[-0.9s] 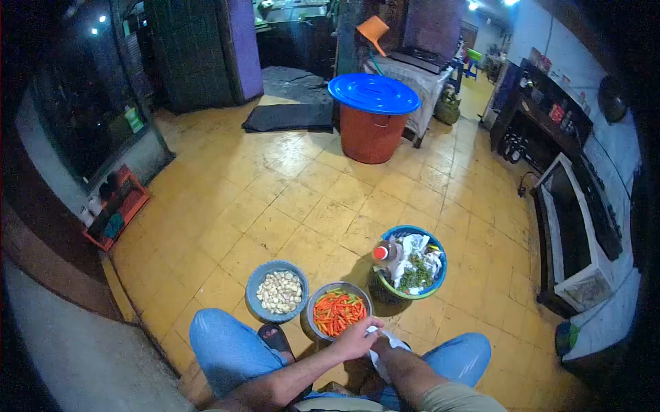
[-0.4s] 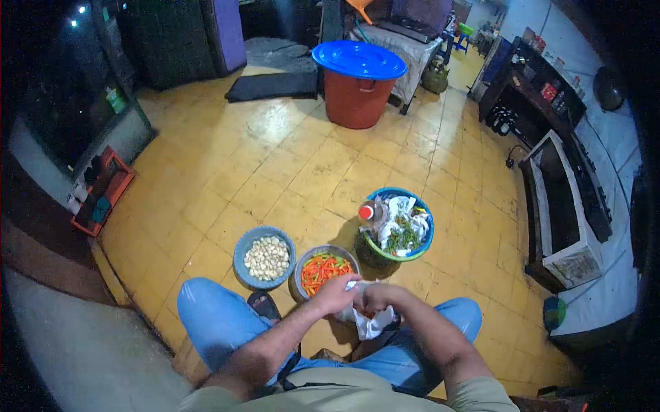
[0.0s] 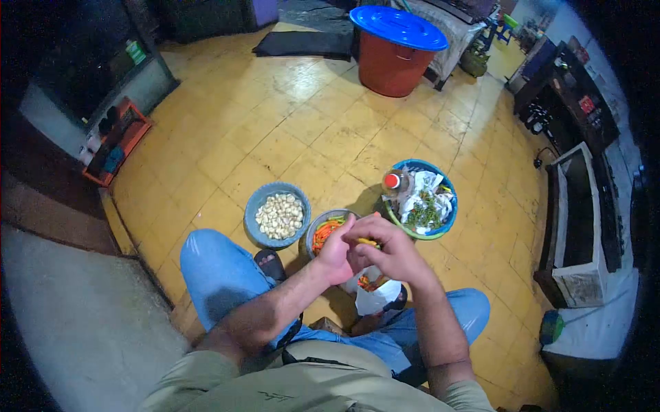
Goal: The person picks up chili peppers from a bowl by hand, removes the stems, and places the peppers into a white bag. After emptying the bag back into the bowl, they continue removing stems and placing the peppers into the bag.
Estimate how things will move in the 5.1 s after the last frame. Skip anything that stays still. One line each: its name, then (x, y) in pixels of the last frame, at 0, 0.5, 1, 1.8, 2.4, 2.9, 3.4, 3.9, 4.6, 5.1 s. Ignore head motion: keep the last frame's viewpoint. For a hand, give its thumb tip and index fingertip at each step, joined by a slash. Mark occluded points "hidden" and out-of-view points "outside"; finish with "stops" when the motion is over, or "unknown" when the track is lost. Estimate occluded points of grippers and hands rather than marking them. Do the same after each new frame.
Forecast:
handful of chili peppers: (367, 244) (345, 231) (346, 235) (303, 216) (313, 217) (359, 234) (344, 228) (354, 240) (350, 236) (347, 234)
left hand: (353, 216)/(377, 217) (337, 215)/(353, 217) (337, 216)/(349, 214) (293, 192)/(304, 189) (315, 195)/(322, 191) (372, 238)/(375, 237) (356, 230)/(357, 222) (366, 243)/(365, 235) (365, 237)/(362, 232) (360, 235)/(358, 225)
right hand: (360, 250)/(351, 238) (332, 242)/(348, 212) (391, 220)/(386, 217) (326, 325)/(324, 326) (327, 293)/(326, 290) (380, 232)/(382, 234) (424, 203)/(421, 201) (365, 238)/(364, 227) (370, 229)/(374, 228) (418, 206)/(417, 199)

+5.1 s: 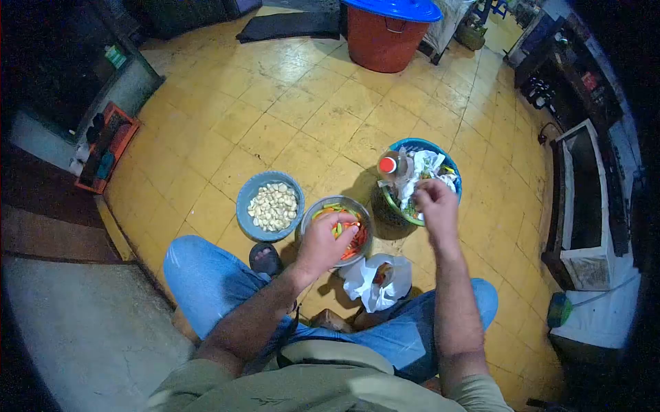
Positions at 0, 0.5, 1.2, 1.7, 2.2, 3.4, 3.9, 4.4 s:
left hand: (354, 229)/(351, 218) (350, 216)/(341, 204) (345, 215)/(347, 222) (317, 203)/(337, 209) (329, 207)/(355, 214) (341, 215)/(348, 218) (321, 210)/(340, 214) (325, 211)/(342, 207)
right hand: (418, 192)/(417, 185) (344, 248)/(351, 250) (361, 253)/(358, 248) (415, 197)/(417, 188) (350, 232)/(351, 230) (426, 188)/(427, 180) (381, 213)/(384, 212) (337, 248)/(347, 245)

